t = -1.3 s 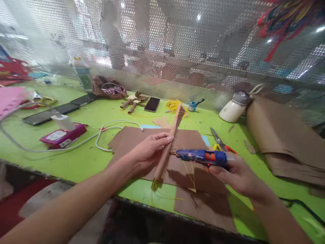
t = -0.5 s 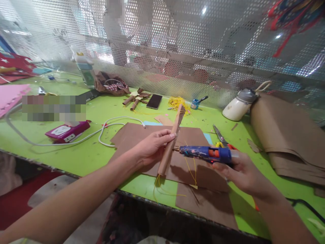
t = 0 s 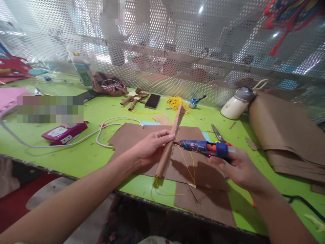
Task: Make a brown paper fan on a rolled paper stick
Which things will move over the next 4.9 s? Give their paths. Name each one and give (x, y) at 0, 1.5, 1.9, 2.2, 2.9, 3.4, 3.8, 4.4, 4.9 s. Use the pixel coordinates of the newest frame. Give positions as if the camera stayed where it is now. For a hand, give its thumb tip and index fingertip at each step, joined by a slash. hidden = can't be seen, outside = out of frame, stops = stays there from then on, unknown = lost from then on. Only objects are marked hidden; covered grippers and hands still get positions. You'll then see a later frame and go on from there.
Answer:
rolled brown paper stick with yellow strings: (170, 142) (169, 141) (168, 140) (168, 138) (168, 137) (167, 135) stops
blue hot glue gun: (208, 149) (206, 159) (204, 159) (205, 158) (205, 159) (205, 158) (205, 159) (205, 160) (205, 163)
left hand: (175, 137)/(176, 137) (174, 137)/(173, 138) (173, 135)/(171, 137) (173, 135)/(173, 134) (171, 134)/(170, 134) (170, 132)/(172, 133) (170, 131)/(170, 132) (171, 131)/(170, 132) (169, 130)/(168, 131)
right hand: (210, 159)/(211, 163) (209, 170)/(205, 170) (208, 170)/(204, 170) (208, 170)/(204, 169) (208, 171)/(206, 171) (209, 171)/(202, 164) (209, 171)/(203, 166) (209, 173)/(200, 164) (209, 176)/(205, 174)

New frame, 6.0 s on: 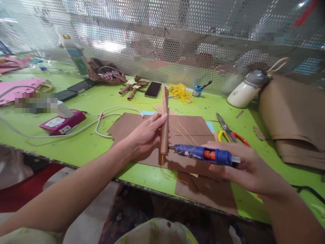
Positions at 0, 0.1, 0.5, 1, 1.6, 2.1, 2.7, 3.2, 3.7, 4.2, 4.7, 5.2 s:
rolled brown paper stick with yellow strings: (165, 121) (164, 120) (164, 120) (164, 120) (163, 120) (160, 116) (161, 118) (156, 113) (158, 114) (158, 112) (159, 114) (158, 112)
blue hot glue gun: (207, 155) (208, 155) (209, 156) (209, 156) (209, 157) (211, 149) (201, 133) stops
left hand: (168, 118)/(168, 119) (168, 117)/(166, 120) (166, 116)/(166, 118) (166, 115)/(166, 118) (165, 115)/(165, 118) (162, 112)/(161, 115) (163, 114)/(162, 117) (159, 110)/(158, 113) (162, 111)/(161, 114) (163, 111)/(160, 115) (162, 113)/(160, 115) (161, 114)/(165, 112)
right hand: (210, 169)/(202, 162) (211, 169)/(202, 161) (214, 170)/(202, 159) (213, 171)/(203, 162) (213, 171)/(201, 159) (216, 161)/(204, 150) (201, 136)/(200, 129) (164, 147)/(167, 141) (172, 148)/(172, 147) (174, 148)/(172, 146) (175, 147)/(171, 148) (171, 151)/(169, 150)

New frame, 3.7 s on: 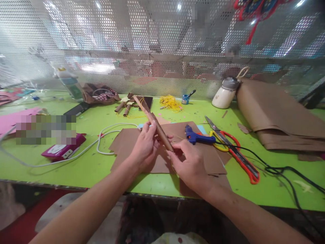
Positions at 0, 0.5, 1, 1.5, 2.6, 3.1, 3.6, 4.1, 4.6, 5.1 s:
rolled brown paper stick with yellow strings: (155, 125) (155, 124) (156, 126) (155, 124) (159, 122) (161, 126) (160, 132) (159, 131) (163, 129) (164, 137)
left hand: (158, 123)/(158, 125) (159, 123)/(157, 126) (159, 124)/(157, 126) (158, 125)/(161, 123) (164, 131)/(165, 129) (165, 131)/(167, 129) (162, 129)/(164, 126) (161, 130)/(162, 127) (164, 128)/(167, 126) (163, 129)/(165, 127)
right hand: (172, 153)/(172, 153) (173, 153)/(171, 152) (174, 152)/(171, 153) (171, 156)/(169, 155) (167, 148)/(166, 149) (168, 150)/(166, 150) (169, 156)/(164, 152) (170, 158)/(165, 155) (173, 154)/(169, 152) (186, 136)/(184, 137)

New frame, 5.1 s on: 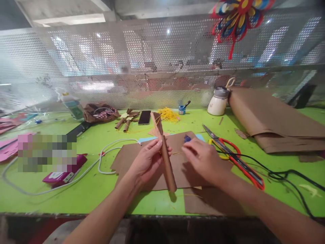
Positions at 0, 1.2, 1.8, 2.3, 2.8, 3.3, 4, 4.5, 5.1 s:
blue hot glue gun: (193, 144) (200, 143) (200, 143) (200, 144) (200, 145) (198, 148) (197, 148) (198, 147) (197, 146)
left hand: (163, 144)/(165, 141) (167, 146)/(170, 145) stops
right hand: (186, 148)/(184, 149) (198, 151)/(196, 156) (198, 150)/(199, 157) (198, 151)/(200, 159) (199, 152)/(200, 159) (199, 157)/(200, 163) (198, 157)/(201, 164) (198, 154)/(203, 163) (197, 153)/(195, 157)

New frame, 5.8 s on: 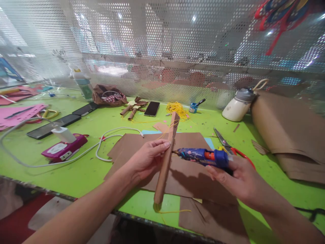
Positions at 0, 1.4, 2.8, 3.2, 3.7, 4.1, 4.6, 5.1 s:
rolled brown paper stick with yellow strings: (167, 159) (166, 157) (167, 148) (167, 147) stops
blue hot glue gun: (207, 157) (215, 149) (205, 152) stops
left hand: (171, 145)/(173, 145) (171, 145)/(173, 144) (167, 140)/(169, 140) (168, 142)/(171, 141) (168, 141)/(171, 144) (168, 141)/(171, 140) (169, 142)/(174, 145) (169, 142)/(173, 141)
right hand: (208, 169)/(206, 173) (213, 160)/(210, 165) (172, 173)/(170, 177) (172, 173)/(169, 176) (173, 174)/(168, 175) stops

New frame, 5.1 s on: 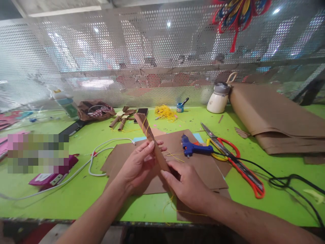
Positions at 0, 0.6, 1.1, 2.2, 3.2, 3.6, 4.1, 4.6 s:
blue hot glue gun: (192, 147) (192, 147) (192, 147) (192, 147) (192, 147) (192, 147) (189, 147) (202, 140)
left hand: (156, 145)/(160, 143) (159, 147)/(163, 148) (156, 145)/(161, 146) (159, 147)/(164, 147) (163, 149)/(168, 148) (163, 150)/(164, 150) (157, 148)/(160, 146) (157, 147)/(163, 145)
right hand: (165, 174)/(161, 175) (166, 174)/(165, 180) (160, 181)/(167, 184) (162, 178)/(168, 184) (165, 171)/(166, 174) (165, 167)/(167, 169) (197, 153)/(192, 150) (199, 147)/(196, 153)

